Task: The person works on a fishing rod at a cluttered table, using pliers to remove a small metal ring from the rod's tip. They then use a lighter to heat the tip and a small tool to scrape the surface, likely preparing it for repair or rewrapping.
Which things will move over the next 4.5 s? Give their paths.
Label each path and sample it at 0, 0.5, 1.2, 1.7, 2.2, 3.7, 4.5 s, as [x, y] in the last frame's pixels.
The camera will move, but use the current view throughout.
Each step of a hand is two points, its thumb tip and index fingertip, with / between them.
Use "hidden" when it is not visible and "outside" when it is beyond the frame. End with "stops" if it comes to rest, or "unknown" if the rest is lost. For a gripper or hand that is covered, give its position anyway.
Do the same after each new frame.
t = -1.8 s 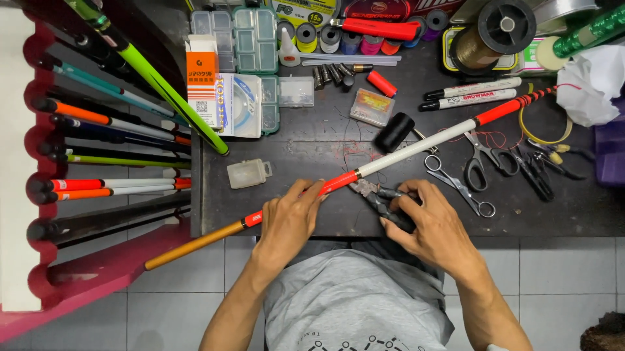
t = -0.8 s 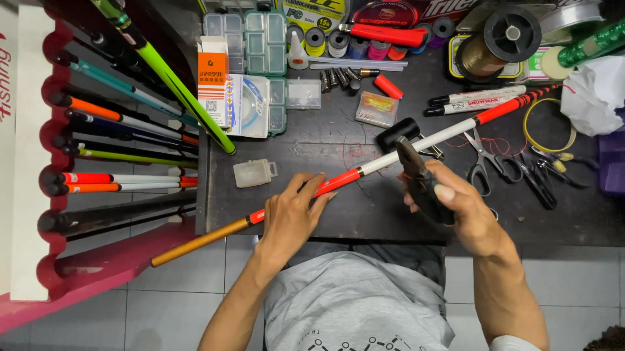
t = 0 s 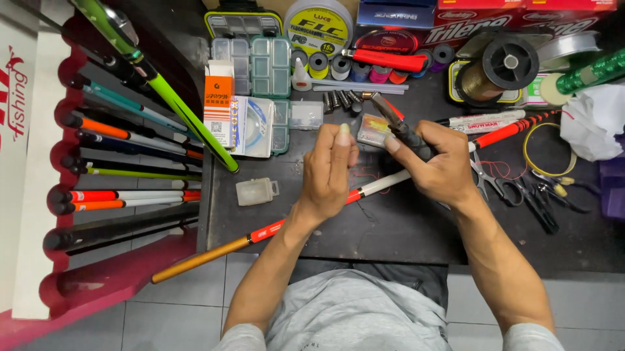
black-handled pliers: [407, 136] [422, 126] [415, 133] [411, 134] [410, 134] [411, 144] [435, 139]
left hand: [341, 136]/[353, 146] [379, 110]/[384, 97] [372, 119]/[377, 105] [375, 120]/[379, 107] [376, 120]/[379, 106] [380, 131]/[384, 118] [380, 134]/[387, 121]
right hand: [389, 140]/[417, 159] [406, 130]/[424, 149] [401, 135]/[418, 157] [395, 135]/[415, 158] [395, 136]/[413, 159] [387, 140]/[394, 145] [418, 144]/[421, 135]

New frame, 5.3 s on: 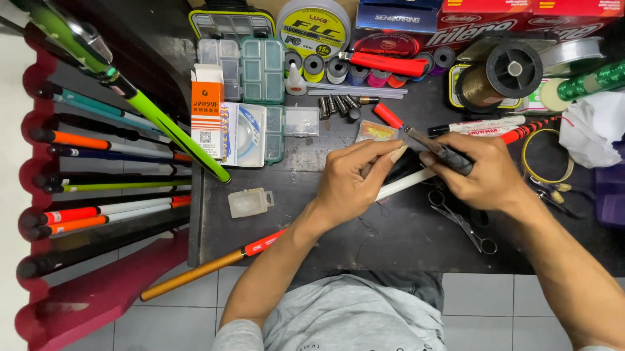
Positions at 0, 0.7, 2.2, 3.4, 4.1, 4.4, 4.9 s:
thin metal pin: hidden hidden hidden [391, 143] [390, 159] stops
left hand: [395, 152]/[405, 145] [391, 151]/[398, 139] [386, 151]/[391, 138] [384, 153]/[396, 144] [382, 166]/[389, 171] [377, 165]/[389, 167] [375, 163]/[387, 167]
right hand: [427, 162]/[429, 152] [419, 166]/[440, 186] [416, 156]/[445, 173] [425, 159]/[459, 173] [439, 172]/[444, 169] [435, 179]/[447, 184] [438, 182]/[442, 190]

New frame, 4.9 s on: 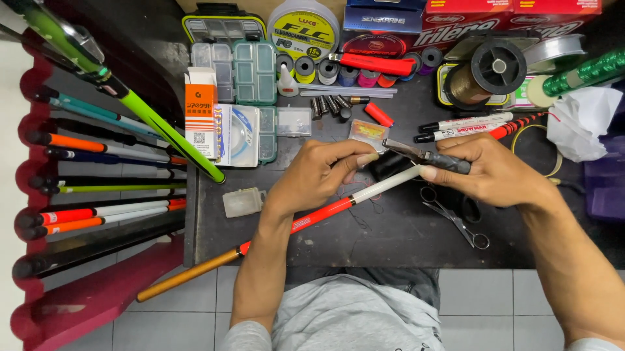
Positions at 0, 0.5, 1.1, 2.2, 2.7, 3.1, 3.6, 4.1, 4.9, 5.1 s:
black-handled pliers: [435, 160] [429, 160] [430, 156] [391, 187] [409, 183] [423, 194] [382, 229] [383, 226] [437, 189] [432, 181]
thin metal pin: [378, 153] [378, 147] hidden [349, 141] [333, 127] hidden hidden hidden [387, 141] [388, 143]
left hand: [362, 157]/[374, 161] [360, 153]/[374, 154] [341, 133]/[354, 128] [367, 159]/[366, 167] [347, 135]/[346, 136] [342, 132]/[335, 116] [323, 120]/[352, 115] [343, 129]/[357, 121] [372, 156]/[381, 143] [372, 158]/[383, 142]
right hand: [425, 176]/[430, 184] [417, 174]/[445, 188] [418, 169]/[442, 185] [392, 194]/[392, 225] [413, 191]/[407, 219] [424, 208]/[420, 227] [378, 248]/[396, 241] [384, 242]/[395, 236] [439, 208]/[441, 208] [431, 198]/[442, 196]

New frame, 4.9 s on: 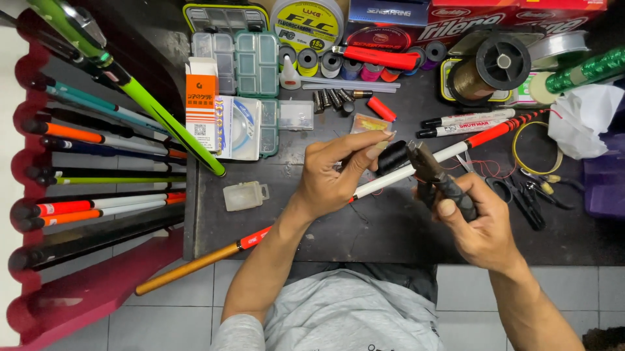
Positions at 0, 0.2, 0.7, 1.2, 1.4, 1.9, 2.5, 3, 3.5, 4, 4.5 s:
black-handled pliers: [440, 183] [436, 176] [438, 168] [440, 167] [438, 167] [437, 166] [432, 163] [445, 158] [439, 160] [434, 162] [433, 163]
left hand: [377, 149]/[387, 136] [377, 151]/[388, 135] [377, 149]/[387, 134] [377, 146]/[387, 131] [377, 145]/[386, 131] [374, 146]/[384, 132] [376, 142]/[388, 129] [376, 144]/[387, 128] [372, 143]/[383, 121] [374, 146]/[383, 130] [375, 147]/[385, 131]
right hand: [442, 203]/[444, 203] [435, 193]/[445, 191] [434, 184]/[448, 182] [432, 174]/[452, 176] [431, 178]/[450, 185] [429, 174]/[448, 181] [422, 165]/[442, 179] [435, 167]/[451, 178] [430, 172]/[447, 180] [422, 173]/[443, 182] [421, 171]/[441, 178]

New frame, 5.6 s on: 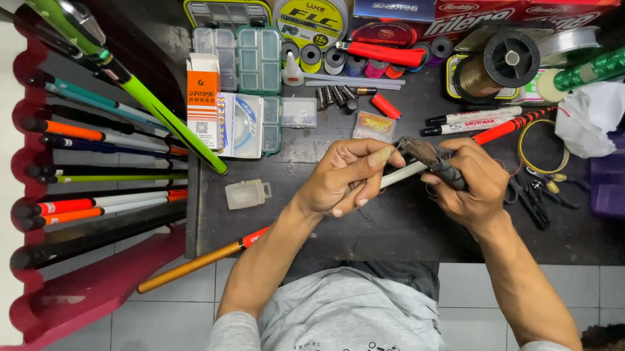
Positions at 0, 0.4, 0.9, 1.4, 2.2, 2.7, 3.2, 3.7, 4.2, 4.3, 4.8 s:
black-handled pliers: [439, 165] [441, 167] [442, 166] [442, 166] [436, 163] [440, 164] [446, 160] [457, 159] [448, 161] [448, 161] [458, 164]
left hand: [381, 155]/[403, 166] [380, 157]/[404, 164] [384, 151]/[408, 156] [386, 152]/[399, 141] [378, 148]/[383, 131] [379, 149]/[386, 132] [373, 142]/[391, 131] [370, 142]/[391, 128] [376, 141]/[392, 129] [373, 140]/[392, 129] [371, 140]/[379, 121]
right hand: [427, 177]/[448, 171] [426, 178]/[442, 176] [431, 181]/[451, 180] [427, 173]/[452, 176] [424, 169]/[445, 176] [426, 167]/[452, 182] [441, 169]/[479, 189] [447, 169]/[471, 178] [441, 170]/[469, 185] [442, 171]/[478, 189] [448, 175]/[459, 183]

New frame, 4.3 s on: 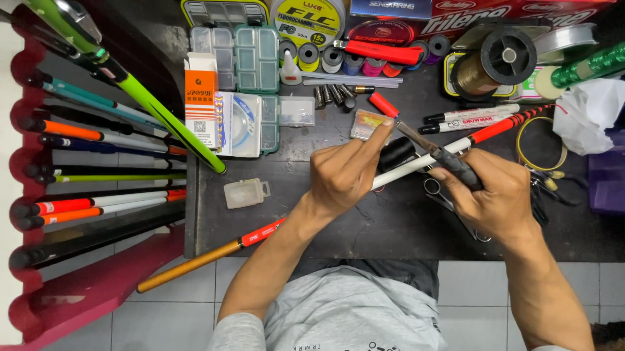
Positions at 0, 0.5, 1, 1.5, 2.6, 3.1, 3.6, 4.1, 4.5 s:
black-handled pliers: [444, 157] [454, 160] [430, 177] [421, 188] [404, 227] [390, 220] stops
thin metal pin: hidden hidden [357, 133] hidden hidden hidden hidden hidden [392, 131]
left hand: [369, 137]/[387, 125] [367, 136]/[375, 117] [382, 153]/[394, 129] [388, 155]/[389, 155] [346, 110]/[348, 126] [360, 122]/[359, 135] [379, 140]/[373, 152] [384, 148]/[381, 150] [383, 139]/[392, 138]
right hand: [438, 167]/[474, 185] [444, 171]/[455, 179] [443, 192]/[416, 207] [442, 197]/[419, 221] [403, 245]/[416, 245] [389, 237]/[396, 228] [410, 183]/[412, 169] [381, 135]/[379, 134] [394, 113]/[390, 119]

